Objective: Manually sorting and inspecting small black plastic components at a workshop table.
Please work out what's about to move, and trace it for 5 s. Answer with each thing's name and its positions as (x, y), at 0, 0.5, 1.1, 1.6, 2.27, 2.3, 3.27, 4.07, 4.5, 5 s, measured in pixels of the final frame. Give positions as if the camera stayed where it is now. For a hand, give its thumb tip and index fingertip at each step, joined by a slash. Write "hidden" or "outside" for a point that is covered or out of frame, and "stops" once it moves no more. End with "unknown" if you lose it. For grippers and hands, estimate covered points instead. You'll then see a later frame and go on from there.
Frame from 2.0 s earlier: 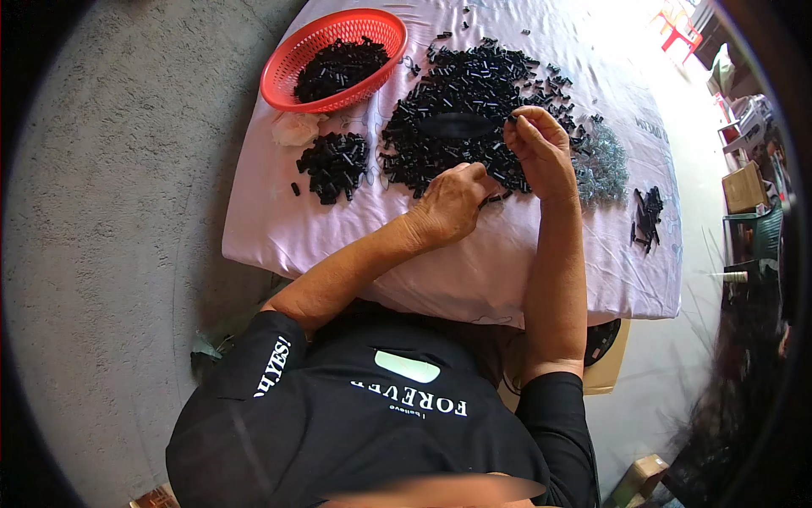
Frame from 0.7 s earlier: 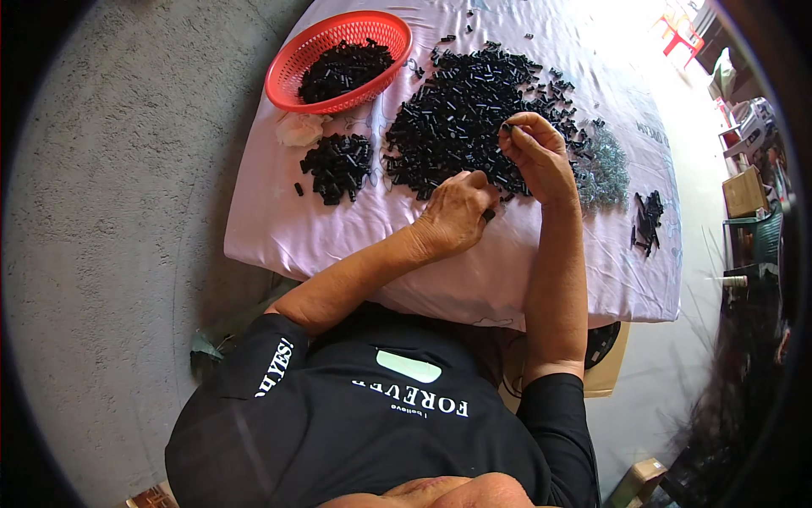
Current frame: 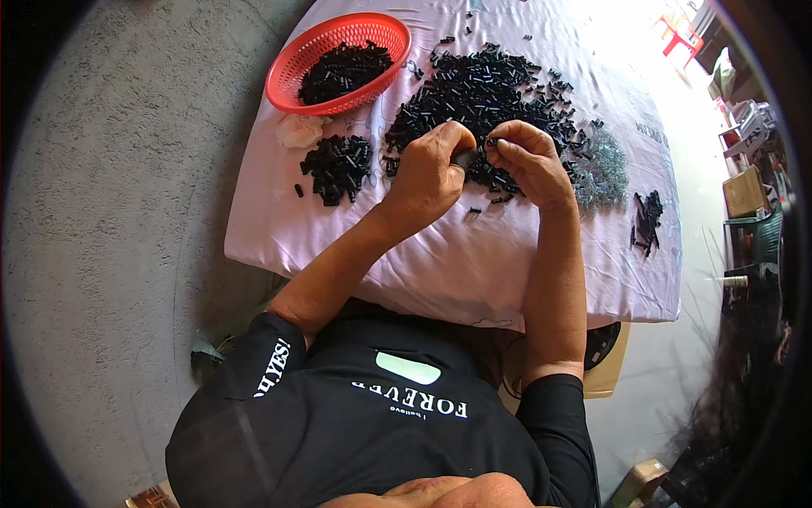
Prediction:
small black plastic component: (491, 142) (482, 151) (483, 153) (483, 152) (488, 147) (488, 147) (487, 151) (480, 158) stops
left hand: (459, 157)/(468, 145) (457, 158)/(467, 149) (461, 160)/(472, 146) (453, 163)/(471, 145) (458, 172)/(469, 161) (462, 180)/(472, 170) (457, 177)/(467, 160) (445, 174)/(463, 164) stops
right hand: (502, 142)/(494, 132) (489, 150)/(481, 145) (489, 152)/(481, 148) (490, 150)/(482, 146) (495, 148)/(486, 142) (496, 147)/(488, 140) (496, 147)/(488, 140) (485, 154)/(480, 149) (481, 155)/(477, 153) (479, 156)/(474, 152)

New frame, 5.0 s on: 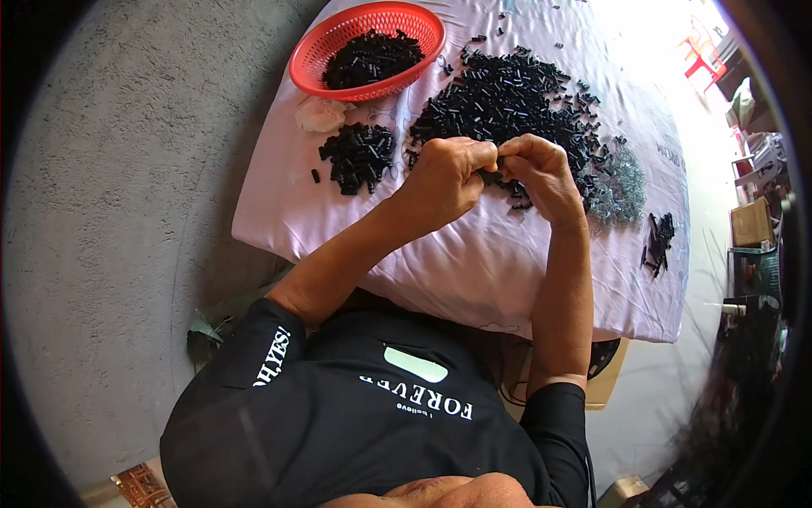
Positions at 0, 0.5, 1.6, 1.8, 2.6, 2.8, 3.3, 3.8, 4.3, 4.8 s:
small black plastic component: (500, 161) (499, 162) (463, 157) (366, 136) hidden hidden hidden hidden hidden hidden
left hand: (473, 174)/(490, 166) (484, 177)/(497, 159) (442, 165)/(461, 148) (356, 152)/(365, 131) (512, 216)/(525, 213) (505, 213)/(519, 210) (500, 213)/(518, 209) (479, 200)/(500, 190) (478, 193)/(487, 178) (471, 186)/(481, 168)
right hand: (503, 160)/(498, 155) (507, 156)/(500, 141) (512, 157)/(503, 139) (552, 134)/(541, 122) (573, 134)/(547, 124) (567, 132)/(540, 124) (570, 133)/(539, 124) (558, 134)/(535, 132) (519, 156)/(514, 153) (485, 181)/(485, 183)

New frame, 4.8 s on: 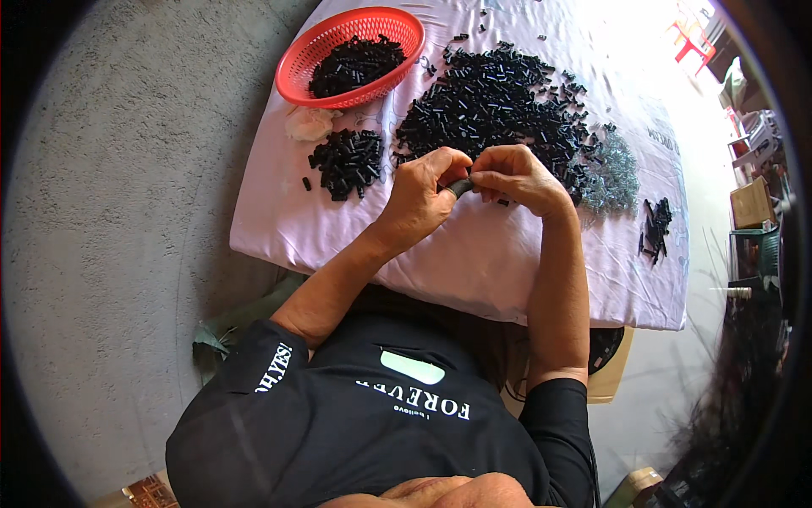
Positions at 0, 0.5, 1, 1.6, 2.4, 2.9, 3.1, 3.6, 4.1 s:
small black plastic component: (469, 173) (507, 138) (514, 129) (518, 123) (519, 125) (481, 153) (482, 152) (499, 131) (504, 123)
left hand: (459, 184)/(468, 165) (450, 190)/(466, 174) (473, 206)/(493, 200) (449, 171)/(460, 164) (466, 161)/(481, 150) (458, 163)/(474, 147) (464, 158)/(475, 149) (444, 140)/(453, 129) (444, 132)/(454, 128)
right hand: (473, 179)/(474, 180) (510, 140)/(506, 141) (518, 131)/(513, 130) (521, 126)/(517, 126) (520, 127)/(515, 125) (485, 156)/(485, 152) (487, 156)/(486, 153) (504, 132)/(499, 128) (508, 125)/(503, 120)

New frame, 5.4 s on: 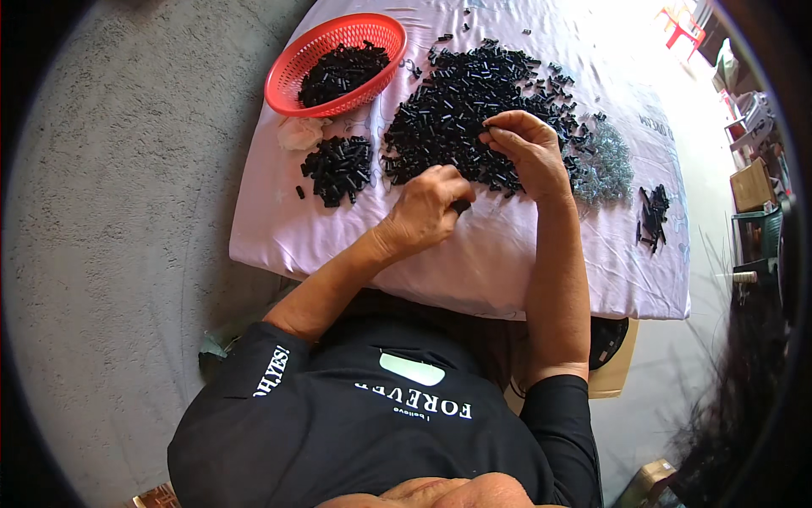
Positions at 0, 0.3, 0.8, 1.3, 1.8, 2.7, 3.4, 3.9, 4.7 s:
small black plastic component: (486, 128) (486, 133) (478, 145) (473, 156) (473, 161) (487, 141) (483, 148) (478, 154) (475, 157)
left hand: (448, 203)/(466, 194) (454, 215)/(469, 204) (450, 177)/(458, 162) (446, 171)/(461, 157) (446, 173)/(457, 159) (459, 202)/(465, 191) (447, 183)/(458, 172) (449, 176)/(461, 162) (458, 170)/(462, 161)
right hand: (494, 129)/(490, 120) (494, 132)/(489, 123) (488, 141)/(480, 137) (482, 155)/(476, 146) (479, 159)/(474, 149) (497, 141)/(495, 133) (493, 147)/(490, 139) (488, 153)/(481, 144) (485, 154)/(479, 147)

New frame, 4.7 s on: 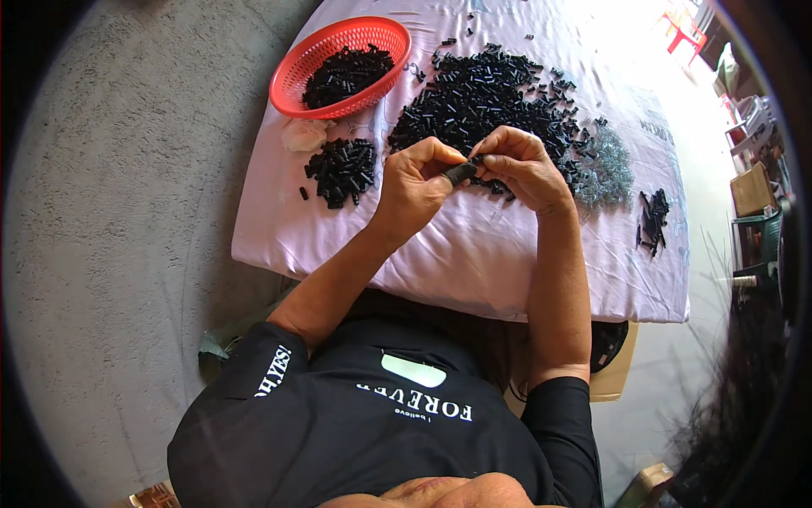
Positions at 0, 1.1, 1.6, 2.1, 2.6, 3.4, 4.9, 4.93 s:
small black plastic component: (477, 160) (471, 167) (475, 172) (478, 173) (463, 168) hidden hidden hidden
left hand: (460, 173)/(464, 164) (471, 185)/(471, 154) (470, 191)/(479, 164) (479, 191)/(481, 164) (457, 176)/(461, 158) (358, 155)/(367, 135) (457, 156)/(466, 140) (458, 156)/(467, 140)
right hand: (487, 157)/(481, 150) (480, 164)/(468, 142) (485, 169)/(472, 149) (485, 169)/(468, 143) (477, 168)/(464, 145) (518, 120)/(512, 112) (479, 143)/(475, 140) (480, 142)/(475, 139)

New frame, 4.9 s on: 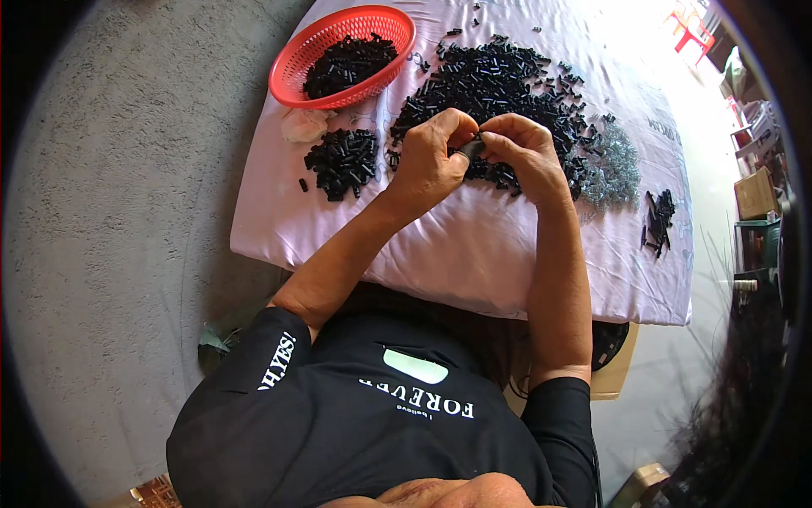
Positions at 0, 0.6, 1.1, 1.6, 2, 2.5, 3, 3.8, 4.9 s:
small black plastic component: (478, 136) (513, 118) (494, 128) (477, 141) (476, 143) (479, 148) (497, 126) (497, 125) (480, 143)
left hand: (463, 149)/(472, 133) (484, 208)/(503, 196) (464, 177)/(478, 168) (448, 153)/(461, 139) (449, 156)/(465, 141) (458, 157)/(466, 143) (453, 167)/(469, 155) (453, 168)/(467, 156) (454, 160)/(468, 143)
right hand: (485, 136)/(481, 132) (520, 120)/(514, 108) (500, 130)/(495, 118) (487, 138)/(477, 134) (484, 139)/(473, 136) (484, 146)/(475, 140) (505, 126)/(497, 120) (505, 126)/(497, 119) (490, 141)/(481, 134)

